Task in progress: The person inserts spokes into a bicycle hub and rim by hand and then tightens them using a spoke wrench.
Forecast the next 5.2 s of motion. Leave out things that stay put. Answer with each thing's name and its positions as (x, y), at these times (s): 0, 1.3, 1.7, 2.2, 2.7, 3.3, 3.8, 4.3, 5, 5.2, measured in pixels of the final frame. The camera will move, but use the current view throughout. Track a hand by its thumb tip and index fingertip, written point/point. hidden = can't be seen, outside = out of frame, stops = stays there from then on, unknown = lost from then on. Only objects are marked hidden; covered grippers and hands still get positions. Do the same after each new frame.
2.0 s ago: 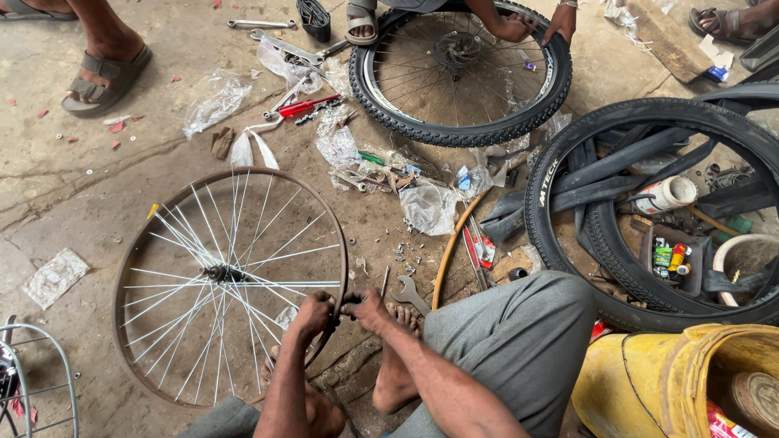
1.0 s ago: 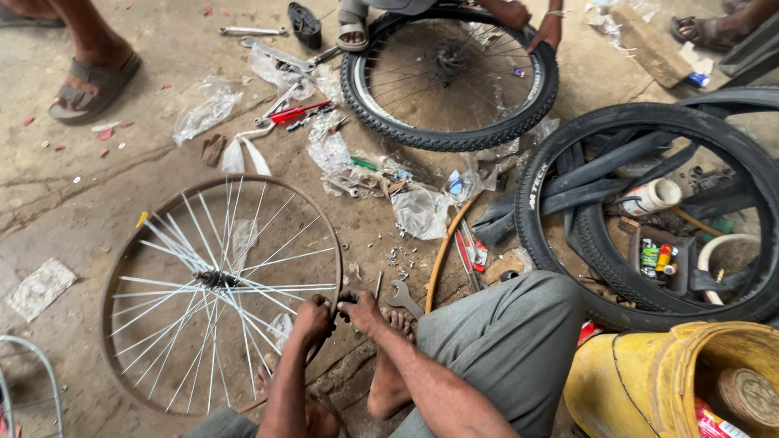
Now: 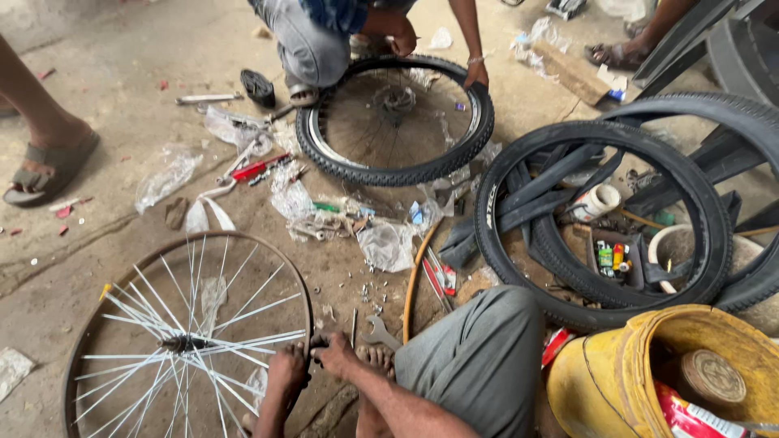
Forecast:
rusty bicycle wheel with silver spokes: (187, 344) (190, 345) (188, 342) (190, 345) (188, 346) (193, 341) (199, 335) stops
left hand: (301, 342)/(299, 352) (302, 356)/(305, 366) (301, 354)/(300, 373) (284, 371)/(268, 369) (289, 341)/(287, 336) (306, 350)/(309, 364) (306, 339)/(314, 345) (314, 342)/(318, 349) stops
right hand: (312, 349)/(310, 341) (344, 292)/(341, 286) (334, 298)/(335, 292) (333, 302)/(334, 299) (332, 306)/(333, 304) (329, 350)/(328, 344) (325, 348)/(325, 330) (326, 349)/(322, 342) (327, 347)/(328, 336) (335, 328)/(322, 328)

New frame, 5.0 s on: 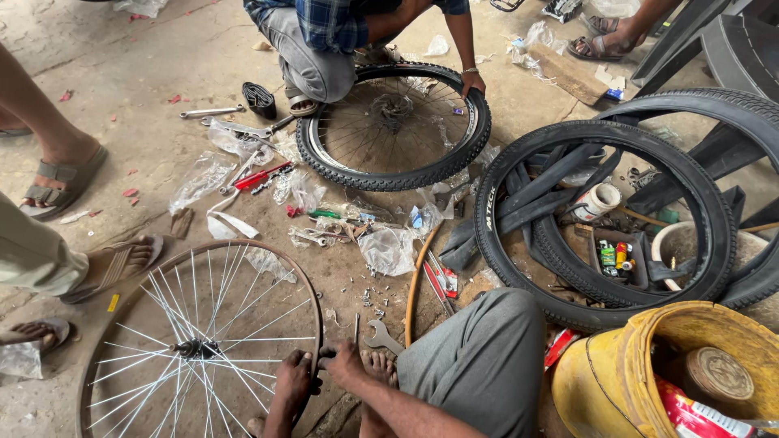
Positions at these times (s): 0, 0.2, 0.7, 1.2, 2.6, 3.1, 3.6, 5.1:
left hand: (309, 353)/(315, 361) (309, 355)/(313, 362) (306, 356)/(310, 363) (307, 361)/(310, 370) (308, 360)/(304, 373) (307, 362)/(312, 370) (304, 372)/(305, 380) (225, 351)/(226, 352)
right hand: (323, 361)/(323, 350) (331, 342)/(317, 342) (319, 361)/(318, 353) (321, 338)/(310, 347) (312, 372)/(312, 369) (311, 371)/(311, 368) (332, 334)/(327, 330) (323, 352)/(327, 355)

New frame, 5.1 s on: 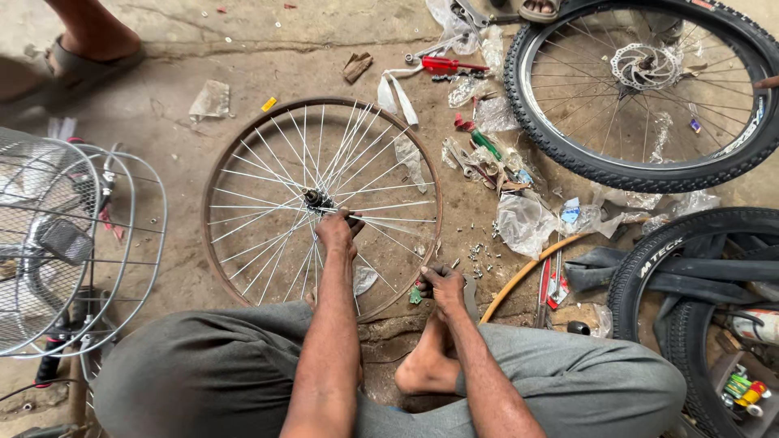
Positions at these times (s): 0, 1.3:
left hand: (344, 208)/(344, 209) (358, 246)/(355, 238)

